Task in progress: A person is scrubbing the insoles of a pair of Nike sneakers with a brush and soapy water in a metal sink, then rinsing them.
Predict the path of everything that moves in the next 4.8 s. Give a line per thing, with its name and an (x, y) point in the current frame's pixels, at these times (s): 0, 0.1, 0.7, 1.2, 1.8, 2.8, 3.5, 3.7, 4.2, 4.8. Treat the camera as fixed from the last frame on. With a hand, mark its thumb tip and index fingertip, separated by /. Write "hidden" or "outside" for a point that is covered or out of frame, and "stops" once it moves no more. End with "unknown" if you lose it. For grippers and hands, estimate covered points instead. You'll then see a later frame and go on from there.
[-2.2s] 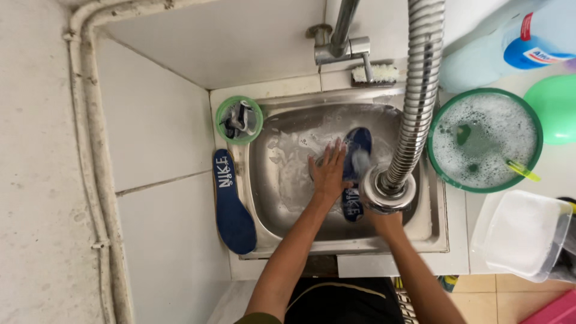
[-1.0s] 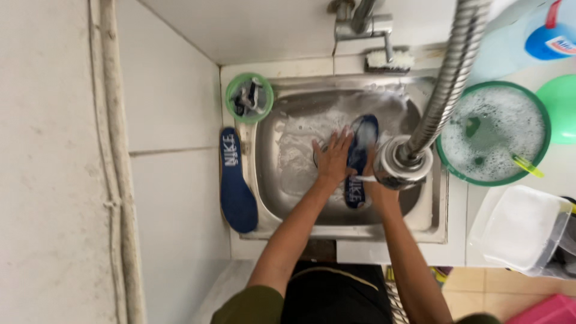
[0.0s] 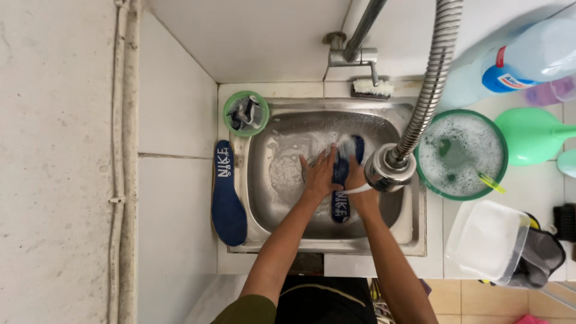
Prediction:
teal long-handled scrub brush: (350, 158) (353, 156) (339, 191) (341, 191) (342, 172) (347, 162) (358, 180) (363, 150) (352, 189) (358, 166)
left hand: (349, 193)/(337, 143) (355, 200)/(339, 149) (337, 199)/(335, 154) (337, 193)/(330, 155) (335, 190)/(332, 152) (335, 191)/(333, 152) (342, 194)/(340, 155) (348, 195)/(342, 153) (356, 192)/(342, 151) (360, 187)/(343, 147)
right hand: (356, 174)/(352, 161) (352, 169)/(350, 159) (341, 206)/(342, 204) (344, 204)/(343, 203) (343, 187)/(345, 175) (348, 175)/(348, 161) (346, 205)/(351, 202) (351, 183)/(355, 185) (353, 190)/(355, 196) (358, 189)/(357, 169)

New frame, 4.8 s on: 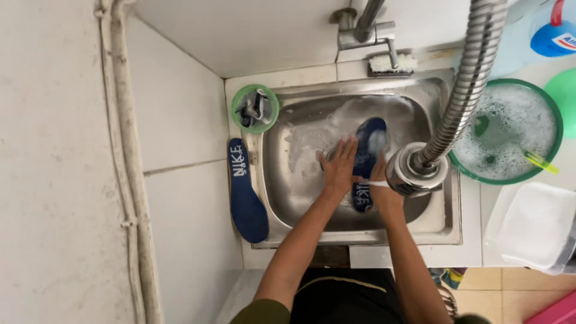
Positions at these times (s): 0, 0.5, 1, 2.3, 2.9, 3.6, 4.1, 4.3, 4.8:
navy Nike insole with yellow underside: (365, 165) (361, 166) (365, 168) (362, 167) (368, 177) (345, 189) (367, 177) (365, 171) (365, 167)
teal long-handled scrub brush: (379, 154) (372, 143) (364, 169) (394, 186) (380, 205) (387, 194) (399, 200) (395, 177) (395, 202)
left hand: (382, 178)/(360, 136) (355, 185)/(357, 138) (355, 178)/(352, 137) (368, 182)/(350, 166) (363, 176)/(367, 187) (342, 204)/(338, 189) (377, 185)/(365, 184) (367, 188)/(356, 187) (367, 197)/(354, 194)
right hand: (380, 178)/(378, 157) (370, 168)/(371, 140) (365, 182)/(364, 162) (388, 193)/(386, 182) (362, 203)/(365, 212) (359, 203)/(359, 172) (368, 173)/(387, 162) (384, 186)/(394, 165) (367, 189)/(373, 186)

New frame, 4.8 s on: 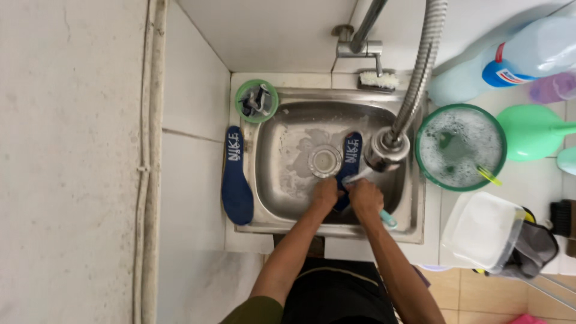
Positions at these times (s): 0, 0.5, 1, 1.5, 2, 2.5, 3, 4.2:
navy Nike insole with yellow underside: (348, 168) (351, 166) (351, 172) (347, 174) (344, 175) (344, 176) (339, 188) (356, 184)
teal long-handled scrub brush: (371, 202) (365, 201) (367, 205) (374, 201) (375, 196) (389, 175) (371, 205) (371, 205)
left hand: (347, 195)/(336, 192) (340, 191)/(335, 190) (346, 195)/(334, 190) (345, 195)/(333, 188) (342, 195)/(330, 192) (340, 200)/(330, 193) (344, 209)/(342, 176) (361, 141)/(366, 166)
right hand: (348, 187)/(353, 186) (348, 188)/(358, 191) (357, 189)/(363, 195) (352, 176)/(362, 183) (357, 175)/(371, 179) (349, 139)/(355, 127) (341, 155)/(354, 140) (343, 181)/(352, 186)

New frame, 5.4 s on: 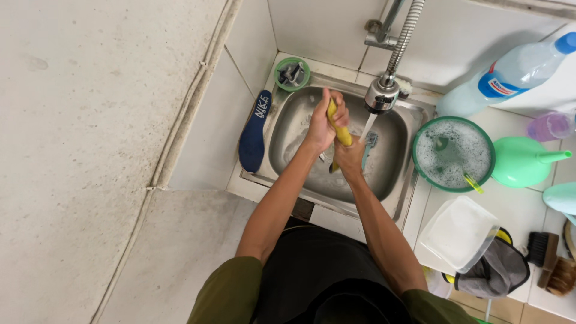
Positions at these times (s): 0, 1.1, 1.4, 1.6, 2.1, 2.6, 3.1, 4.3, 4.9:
navy Nike insole with yellow underside: (341, 133) (332, 139) (332, 140) (330, 136) (328, 140) (329, 131) (308, 151) (351, 155) (352, 163)
left hand: (328, 91)/(342, 105) (320, 93)/(323, 116) (317, 95)/(321, 116) (307, 92)/(313, 112) (320, 103)/(317, 117) (313, 148)/(322, 85) (306, 135)/(308, 115) (369, 140)/(370, 145) (377, 130)/(372, 148)
right hand: (335, 136)/(334, 142) (320, 150)/(329, 143) (327, 149)/(330, 157) (325, 145)/(328, 153) (324, 155)/(328, 159) (313, 164)/(324, 165) (346, 153)/(310, 187) (356, 151)/(363, 134) (331, 163)/(335, 152)

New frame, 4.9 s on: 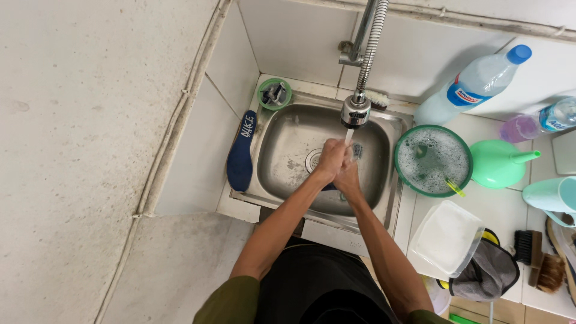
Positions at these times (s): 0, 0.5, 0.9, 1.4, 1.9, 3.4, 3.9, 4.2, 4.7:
navy Nike insole with yellow underside: (336, 171) (330, 163) (319, 150) (312, 148) (311, 147) (295, 145) (290, 152) (281, 161) (286, 162)
left hand: (356, 138)/(352, 155) (342, 120)/(333, 142) (310, 103)/(312, 128) (316, 135)/(315, 111) (313, 120)/(303, 128) (312, 139)/(306, 120) (270, 148)/(304, 130) (273, 151)/(291, 150) (289, 158)/(288, 154)
right hand: (315, 172)/(319, 162) (313, 171)/(319, 170) (308, 153)/(310, 152) (311, 155)/(310, 159) (308, 158)/(309, 165) (288, 187)/(300, 156) (312, 163)/(312, 192) (307, 173)/(290, 201) (309, 217)/(299, 186)

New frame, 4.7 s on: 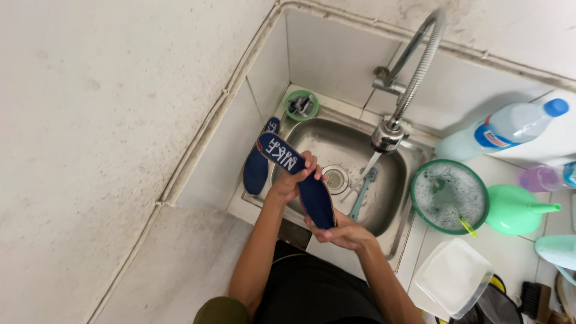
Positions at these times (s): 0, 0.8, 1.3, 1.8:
navy Nike insole with yellow underside: (306, 178) (325, 165) (326, 160) (347, 197)
chrome faucet lever: (400, 96) (400, 96) (414, 88) (414, 84)
left hand: (311, 175)/(309, 170) (344, 177)/(337, 170) (346, 169)/(340, 162) (368, 207)/(359, 202)
right hand: (320, 236)/(314, 203) (378, 135)/(366, 139) (403, 73)/(416, 69) (374, 185)/(374, 172)

